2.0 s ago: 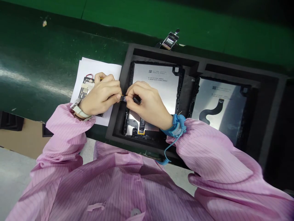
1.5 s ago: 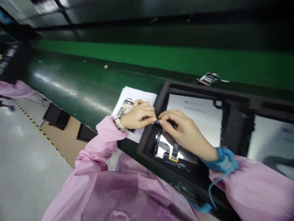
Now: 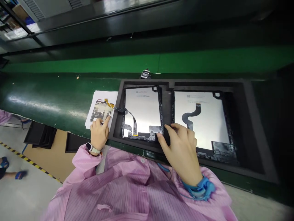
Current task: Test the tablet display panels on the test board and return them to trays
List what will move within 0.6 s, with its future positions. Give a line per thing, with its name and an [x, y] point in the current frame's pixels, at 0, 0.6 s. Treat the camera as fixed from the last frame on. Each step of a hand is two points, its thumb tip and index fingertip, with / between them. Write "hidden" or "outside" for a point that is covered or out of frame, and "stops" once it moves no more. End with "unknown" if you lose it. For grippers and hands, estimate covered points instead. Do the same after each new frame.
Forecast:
left hand: [105, 125]/[108, 117] [127, 133]/[128, 124]

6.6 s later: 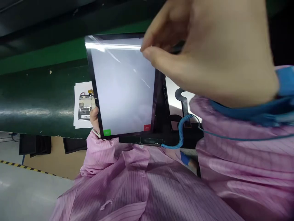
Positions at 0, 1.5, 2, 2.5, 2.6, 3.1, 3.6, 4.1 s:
tablet display panel: [123, 87] hidden hidden [115, 98] [108, 98] [109, 99] [117, 95] [131, 96]
clear protective film: [122, 55] [144, 101] [127, 99] [115, 98] [108, 98] hidden hidden hidden
right hand: [152, 47]/[139, 34] [198, 89]/[200, 102] [110, 111]/[122, 44] [136, 56]/[126, 47] [127, 43]/[124, 31] [93, 54]/[99, 55] [105, 58]/[108, 55] [128, 56]/[126, 50]

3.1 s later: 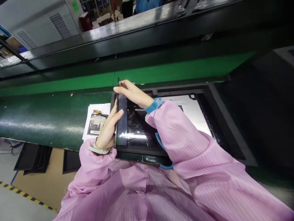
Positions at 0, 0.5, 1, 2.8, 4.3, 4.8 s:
tablet display panel: [120, 117] [125, 114] [137, 117] [136, 121] hidden [117, 69]
tablet display panel: [139, 127] [139, 127] [139, 127] [139, 127] [139, 127] [134, 120]
left hand: [122, 109]/[127, 102] [102, 135]/[105, 128] [102, 135]/[104, 127] unknown
right hand: [113, 88]/[115, 87] [120, 90]/[122, 88] [135, 90]/[134, 86] [110, 117]/[112, 121] [159, 91]/[155, 86] [143, 119]/[146, 110]

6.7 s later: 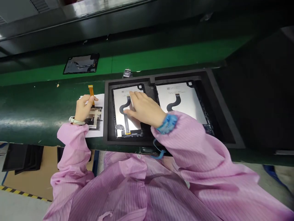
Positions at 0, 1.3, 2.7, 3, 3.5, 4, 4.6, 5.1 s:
tablet display panel: [130, 112] [131, 110] [133, 110] [134, 110] [133, 112] [132, 112] [131, 112] [128, 105]
orange test board flex cable: [91, 93] [109, 109] [109, 111] [109, 111] [103, 108] [99, 105] stops
left hand: [94, 97]/[98, 101] [110, 107]/[110, 113] [112, 109]/[110, 116] [114, 110]/[111, 115] [108, 109]/[108, 111] [99, 131]/[101, 123] [99, 130]/[101, 120] [113, 124]/[113, 122]
right hand: [128, 112]/[129, 98] [115, 108]/[117, 115] [115, 111]/[116, 116] [114, 112]/[116, 116] [114, 113]/[115, 110] [148, 126]/[151, 114] [144, 129]/[146, 116] [145, 132]/[145, 109]

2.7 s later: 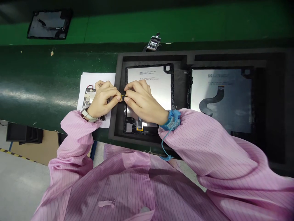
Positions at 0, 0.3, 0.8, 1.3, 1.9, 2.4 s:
tablet display panel: [149, 98] [149, 98] [148, 100] [148, 101] [147, 100] [148, 92]
orange test board flex cable: [120, 98] [121, 98] [113, 94] [109, 90] stops
left hand: [123, 94]/[117, 102] [125, 96]/[118, 102] [117, 95]/[115, 97] [101, 119]/[103, 110] [102, 120]/[105, 108] [123, 117]/[122, 112]
right hand: [125, 98]/[125, 104] [124, 99]/[125, 104] [125, 101]/[125, 96] [168, 123]/[173, 107] [162, 125]/[165, 108] [178, 141]/[180, 103]

